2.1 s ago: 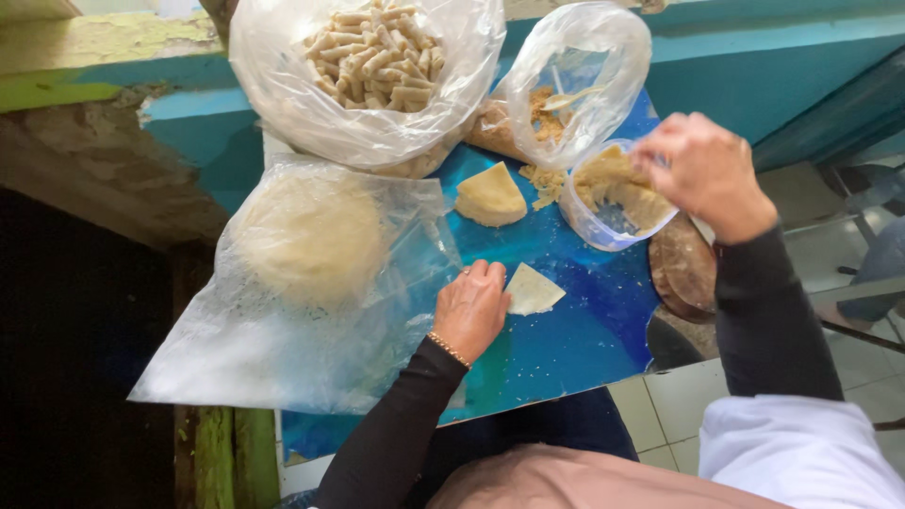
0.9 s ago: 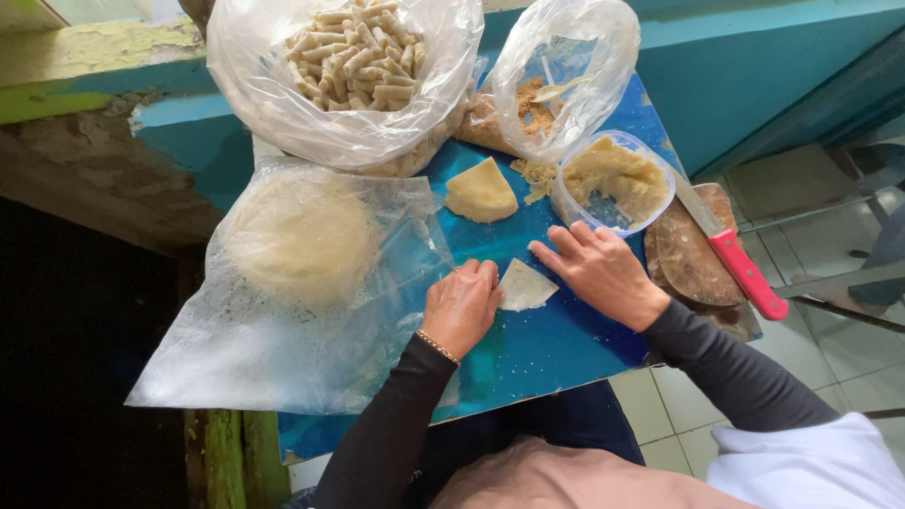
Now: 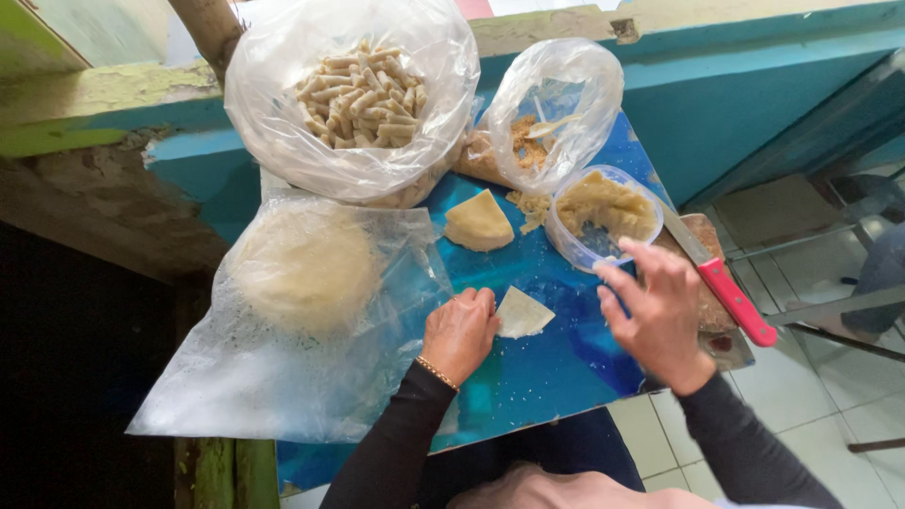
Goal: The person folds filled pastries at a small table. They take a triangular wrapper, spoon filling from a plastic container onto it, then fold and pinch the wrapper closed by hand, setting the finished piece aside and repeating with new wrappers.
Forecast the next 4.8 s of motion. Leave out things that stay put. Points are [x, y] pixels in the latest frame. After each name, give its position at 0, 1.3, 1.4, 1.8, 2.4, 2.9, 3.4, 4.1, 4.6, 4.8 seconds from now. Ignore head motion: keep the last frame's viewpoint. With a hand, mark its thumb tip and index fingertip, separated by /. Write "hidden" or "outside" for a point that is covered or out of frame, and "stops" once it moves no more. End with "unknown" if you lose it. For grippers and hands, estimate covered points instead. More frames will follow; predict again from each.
small plastic spoon: [547, 127] [554, 186] [552, 240] [532, 299] [529, 301] [533, 301] [568, 143] [552, 135] stops
left hand: [497, 321]/[486, 314] [485, 290]/[477, 279] [485, 290]/[476, 274] [512, 306]/[501, 272] [507, 314]/[507, 277] [504, 313]/[506, 283] [496, 330]/[498, 319] [491, 326]/[484, 320] [503, 317]/[496, 309] [509, 333]/[507, 315]
right hand: [603, 291]/[601, 267] [575, 182]/[572, 184] [570, 234]/[567, 229] [542, 291]/[546, 290] [545, 291]/[543, 287] [547, 293]/[546, 286] [591, 142]/[590, 140] [537, 320]/[547, 309] [526, 328]/[531, 310] [527, 338]/[529, 312]

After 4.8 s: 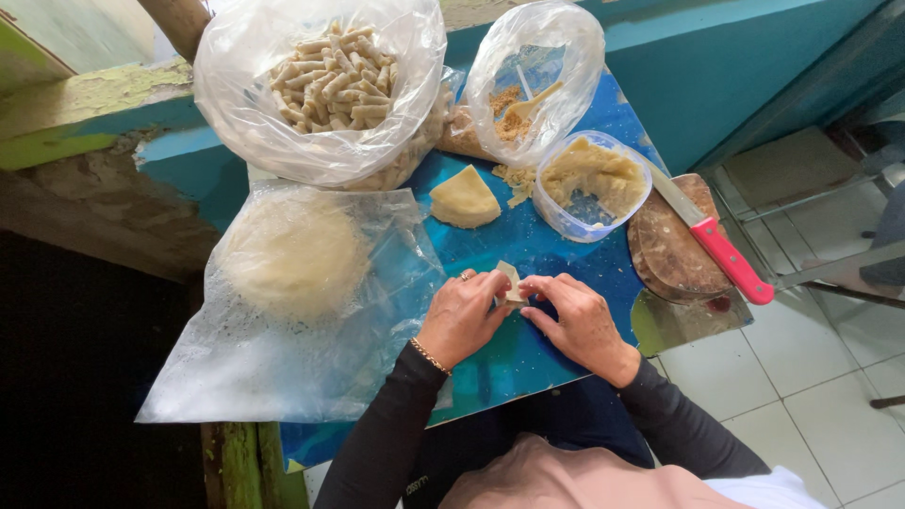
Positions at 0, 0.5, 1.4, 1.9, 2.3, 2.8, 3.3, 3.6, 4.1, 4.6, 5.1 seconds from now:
triangular pastry wrapper: [509, 286] [505, 281] [505, 277] [502, 277] [501, 274] [499, 275] [496, 252] hidden hidden hidden hidden
left hand: [507, 309]/[502, 291] [505, 315]/[502, 295] [497, 283]/[490, 253] [503, 287]/[498, 281] [496, 281]/[492, 282] [502, 288]/[495, 271] [471, 245]/[474, 228] [460, 232]/[458, 215] [441, 227]/[440, 213] [452, 236]/[457, 226] [463, 251]/[469, 216]
right hand: [525, 313]/[525, 287] [519, 304]/[515, 292] [517, 293]/[511, 287] [505, 281]/[509, 274] [508, 288]/[513, 280] [516, 278]/[519, 270] [504, 275]/[503, 239] [500, 142]/[495, 127] [465, 199]/[465, 181] [467, 197]/[475, 188] [476, 180]/[476, 176]

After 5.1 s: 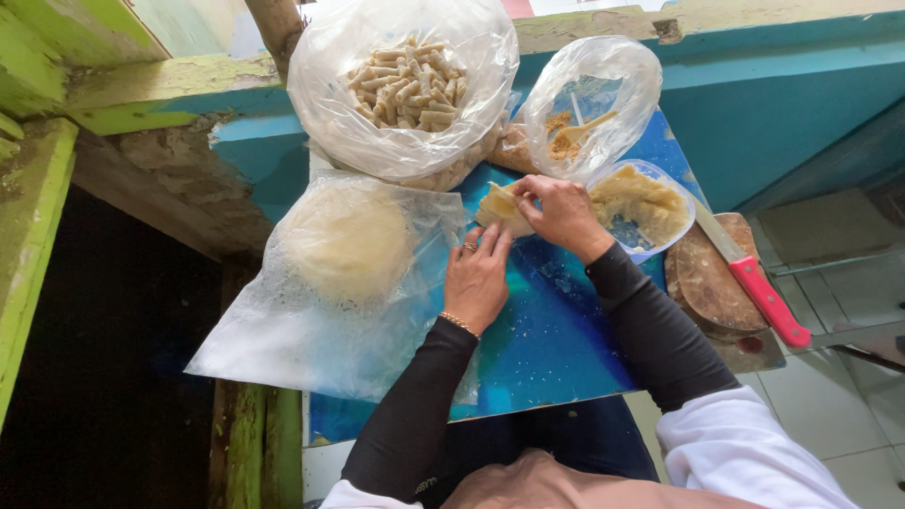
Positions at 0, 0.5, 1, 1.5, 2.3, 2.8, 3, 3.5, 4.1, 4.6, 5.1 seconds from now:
triangular pastry wrapper: [505, 205] [503, 205] [507, 206] [510, 207] [560, 167] [545, 319] stops
left hand: [496, 262]/[506, 229] [487, 262]/[496, 232] [493, 252]/[502, 215] [489, 238]/[496, 207] [484, 239]/[497, 206] [521, 298]/[528, 291] [521, 307]/[529, 295] [519, 297]/[524, 287] [521, 322]/[509, 304] [522, 324]/[510, 301] [518, 306]/[508, 295]
right hand: [517, 196]/[517, 192] [507, 206]/[517, 203] [506, 191]/[509, 188] [508, 191]/[512, 189] [587, 154]/[589, 156] [540, 354]/[541, 341] [526, 351]/[528, 336] [631, 266]/[635, 246] [570, 319]/[529, 301] [573, 321]/[534, 309] [595, 127]/[594, 123]

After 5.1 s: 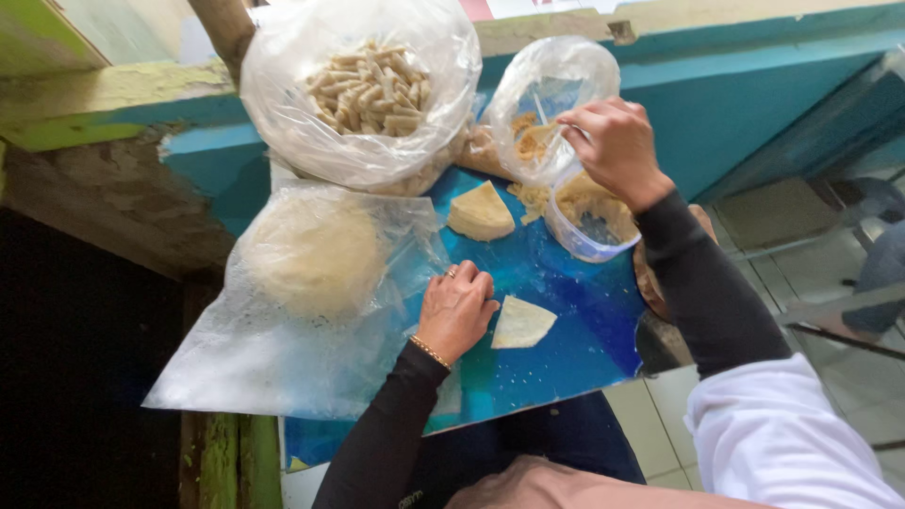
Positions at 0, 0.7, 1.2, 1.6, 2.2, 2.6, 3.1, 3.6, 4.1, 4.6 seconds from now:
small plastic spoon: [549, 131] [535, 128] [560, 194] [535, 307] [529, 313] [528, 314] [567, 150] [532, 137] stops
left hand: [495, 308]/[484, 298] [491, 295]/[482, 291] [486, 281]/[480, 268] [509, 305]/[506, 276] [494, 312]/[501, 285] [497, 328]/[507, 296] [526, 346]/[518, 330] [501, 335]/[497, 315] [496, 330]/[488, 329] [497, 331]/[490, 325]
right hand: [559, 127]/[558, 123] [534, 124]/[530, 133] [588, 188]/[578, 186] [559, 302]/[552, 290] [568, 319]/[540, 304] [567, 317]/[547, 302] [604, 157]/[597, 146] [558, 254]/[560, 259] [540, 316]/[546, 310] [534, 323]/[539, 308]

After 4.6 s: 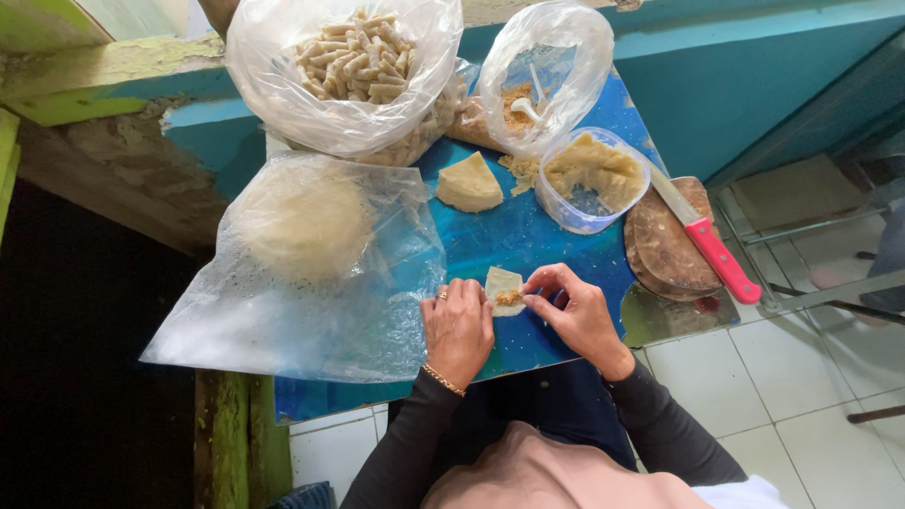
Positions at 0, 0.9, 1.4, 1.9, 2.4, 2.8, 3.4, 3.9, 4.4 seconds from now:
triangular pastry wrapper: [505, 293] [501, 285] [500, 285] [505, 287] [506, 286] [506, 288] [498, 262] [369, 17] hidden
left hand: [490, 304]/[482, 299] [497, 300]/[493, 298] [492, 284]/[481, 276] [503, 303]/[500, 302] [504, 298]/[501, 294] [501, 302]/[499, 286] [469, 266]/[474, 251] [470, 266]/[476, 255] [477, 257]/[485, 247]
right hand: [527, 297]/[532, 282] [514, 302]/[513, 294] [514, 304]/[513, 290] [512, 299]/[516, 293] [517, 297]/[516, 287] [517, 291]/[519, 284] [500, 274]/[495, 246] [415, 33]/outside [474, 179]/[477, 169]

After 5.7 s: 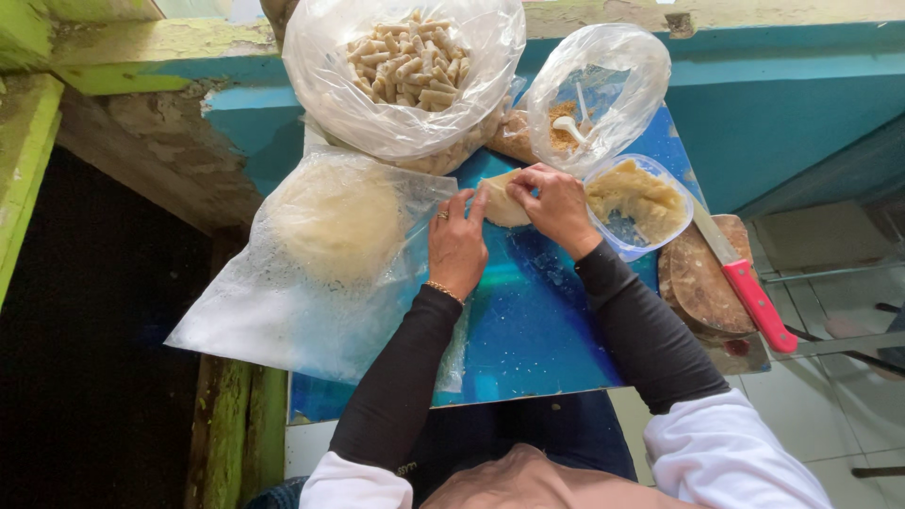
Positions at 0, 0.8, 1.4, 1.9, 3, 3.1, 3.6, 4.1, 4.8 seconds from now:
triangular pastry wrapper: [503, 198] [502, 196] [509, 190] [572, 144] [552, 326] [553, 330] [555, 336] [552, 279] [541, 313]
left hand: [471, 227]/[484, 186] [489, 229]/[505, 191] [500, 232]/[500, 209] [492, 233]/[500, 204] [537, 321]/[542, 309] [533, 320]/[541, 309] [535, 324]/[545, 316] [527, 281]/[528, 278] [515, 336]/[512, 327]
right hand: [510, 188]/[513, 185] [511, 186]/[514, 186] [524, 164]/[527, 164] [590, 135]/[586, 138] [561, 310]/[555, 309] [563, 306]/[550, 312] [559, 336]/[549, 310] [569, 293]/[562, 272] [626, 269]/[634, 247]

